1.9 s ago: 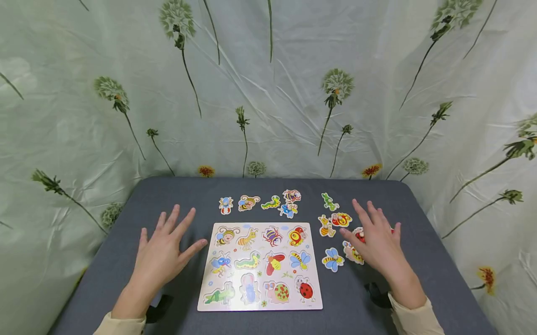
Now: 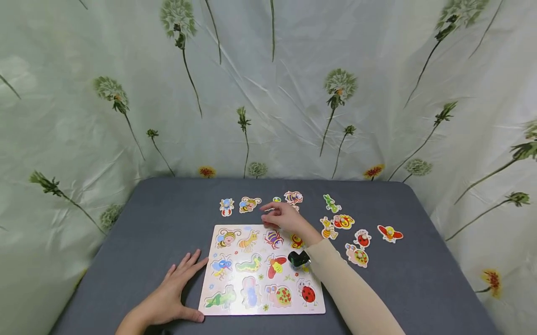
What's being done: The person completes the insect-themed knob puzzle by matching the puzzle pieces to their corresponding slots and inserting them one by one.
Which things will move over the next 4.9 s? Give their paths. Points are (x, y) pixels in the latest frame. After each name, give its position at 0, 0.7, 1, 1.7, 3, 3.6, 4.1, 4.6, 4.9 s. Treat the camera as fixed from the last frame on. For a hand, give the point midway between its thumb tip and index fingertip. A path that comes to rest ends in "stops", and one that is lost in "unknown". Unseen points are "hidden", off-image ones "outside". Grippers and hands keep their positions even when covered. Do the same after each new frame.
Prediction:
striped bee puzzle piece: (249, 204) (247, 204) (247, 204) (247, 204) (247, 204) (247, 208) (245, 211) (242, 214) (239, 218)
right hand: (258, 215) (243, 207) (242, 205) (243, 205) (244, 205) (244, 208) (242, 212) (240, 216) (236, 221)

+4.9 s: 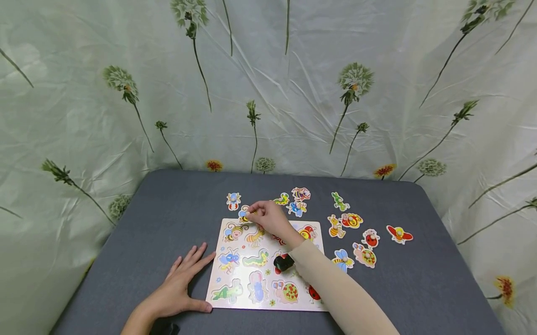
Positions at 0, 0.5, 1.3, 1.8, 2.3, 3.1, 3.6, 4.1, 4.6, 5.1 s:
striped bee puzzle piece: (246, 214) (237, 225) (233, 230) stops
right hand: (243, 216) (235, 227) (229, 233) (228, 235) (229, 235) (229, 235) (236, 228) (259, 226) (284, 217) (312, 215)

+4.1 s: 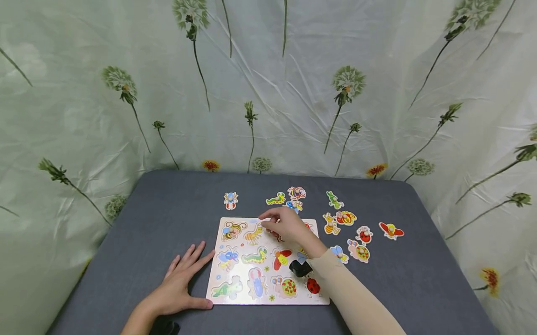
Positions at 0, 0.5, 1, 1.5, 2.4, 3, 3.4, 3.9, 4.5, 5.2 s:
right hand: (257, 224) (282, 215) (308, 213) (326, 214) (329, 225) (328, 225) (324, 222) stops

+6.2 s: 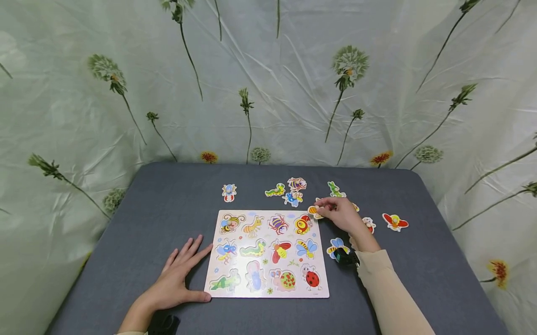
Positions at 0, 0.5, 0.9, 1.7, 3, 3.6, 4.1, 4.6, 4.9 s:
orange ant puzzle piece: (316, 210) (304, 213) (287, 217) (268, 222) (252, 227) stops
right hand: (315, 209) (301, 211) (284, 215) (265, 221) (247, 228) (248, 229) (248, 228) (267, 206) (285, 192)

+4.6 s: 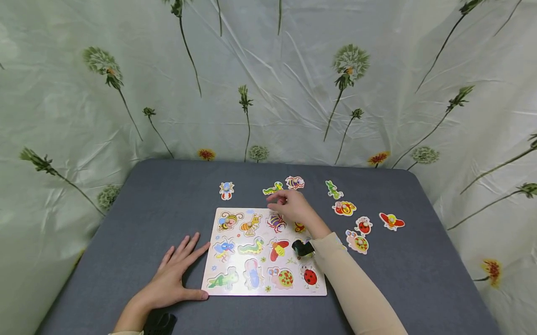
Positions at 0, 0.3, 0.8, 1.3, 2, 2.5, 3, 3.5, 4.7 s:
right hand: (266, 205) (283, 190) (293, 183) (294, 182) (294, 181) (293, 181) (294, 181) stops

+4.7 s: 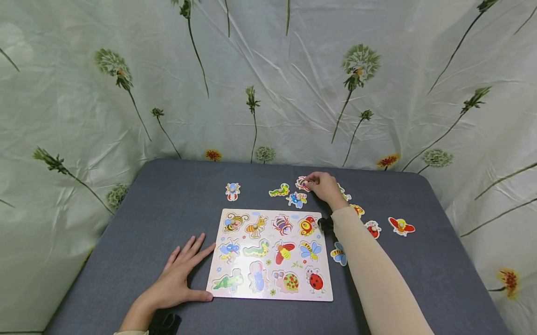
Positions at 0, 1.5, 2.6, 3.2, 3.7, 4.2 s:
red striped spider puzzle piece: (304, 183) (305, 185) (296, 202) (288, 216) (282, 224) (281, 225)
right hand: (305, 183) (305, 185) (296, 203) (288, 218) (283, 224) (279, 226)

